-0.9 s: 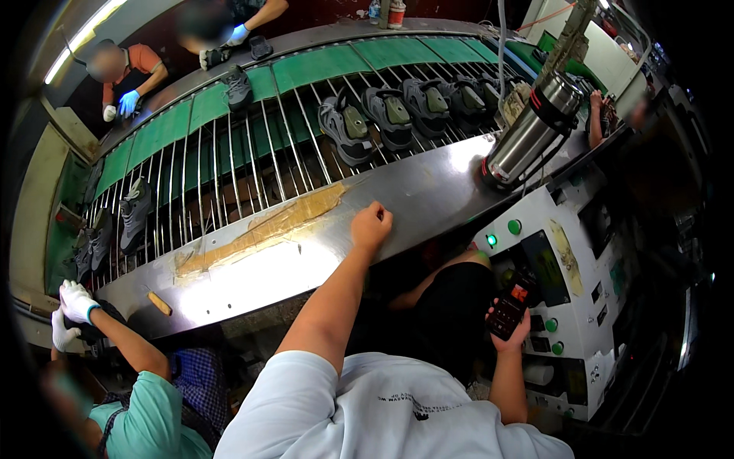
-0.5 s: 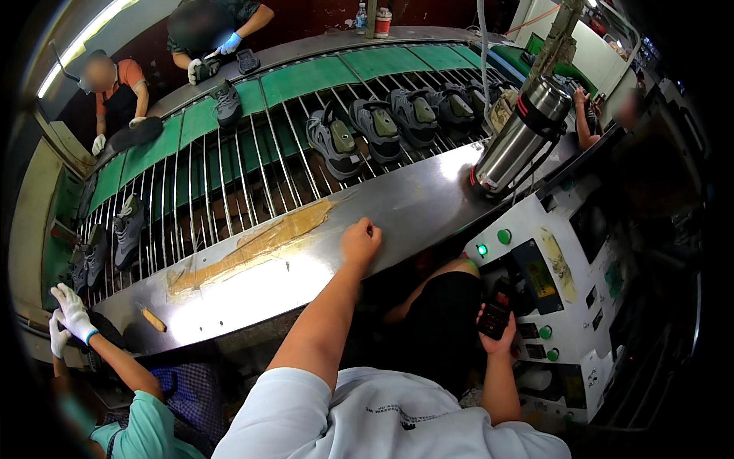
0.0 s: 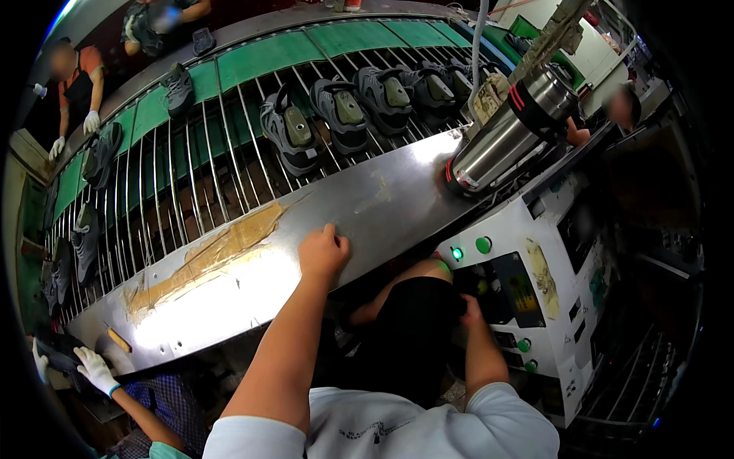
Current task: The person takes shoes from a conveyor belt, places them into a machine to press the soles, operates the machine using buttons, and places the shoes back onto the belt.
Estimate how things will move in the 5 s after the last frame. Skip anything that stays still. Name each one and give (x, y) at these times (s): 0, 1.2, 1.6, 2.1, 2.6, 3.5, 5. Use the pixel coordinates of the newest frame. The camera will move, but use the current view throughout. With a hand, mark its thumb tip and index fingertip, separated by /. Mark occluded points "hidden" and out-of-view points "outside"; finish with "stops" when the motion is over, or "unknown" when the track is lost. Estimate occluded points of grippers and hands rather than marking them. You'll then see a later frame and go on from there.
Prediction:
gray sneaker on a last: hidden hidden (622, 305) (607, 333) (562, 321) (305, 229) (242, 148)
gray sneaker on a last: (178, 91) (178, 91) (178, 91) (178, 91) (178, 91) (178, 91) (141, 204)
left hand: (339, 237)/(332, 239) (337, 238)/(327, 241) (335, 237)/(326, 240) (331, 236)/(322, 240) (345, 238)/(341, 238) (279, 260)/(281, 233) (137, 200)/(130, 198)
right hand: (462, 293)/(455, 293) (462, 312)/(458, 303) (612, 319)/(627, 316) (621, 325)/(627, 335) (606, 359)/(610, 369) (397, 293)/(388, 274) (400, 317)/(397, 308)

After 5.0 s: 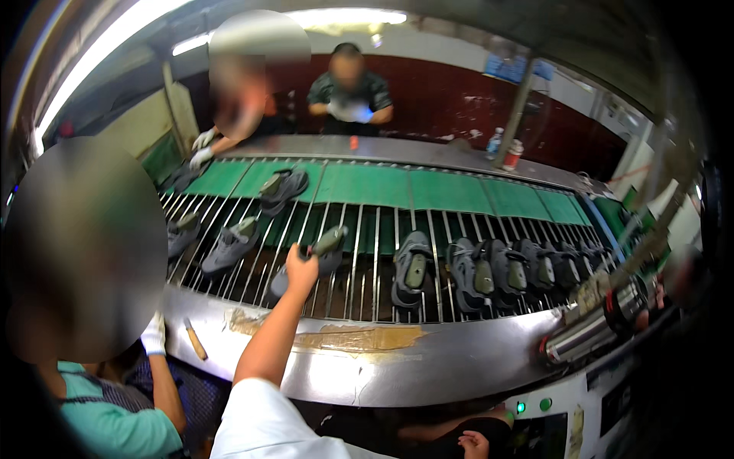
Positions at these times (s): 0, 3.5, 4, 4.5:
left hand: (313, 255)/(305, 248) (465, 361)/(453, 366) stops

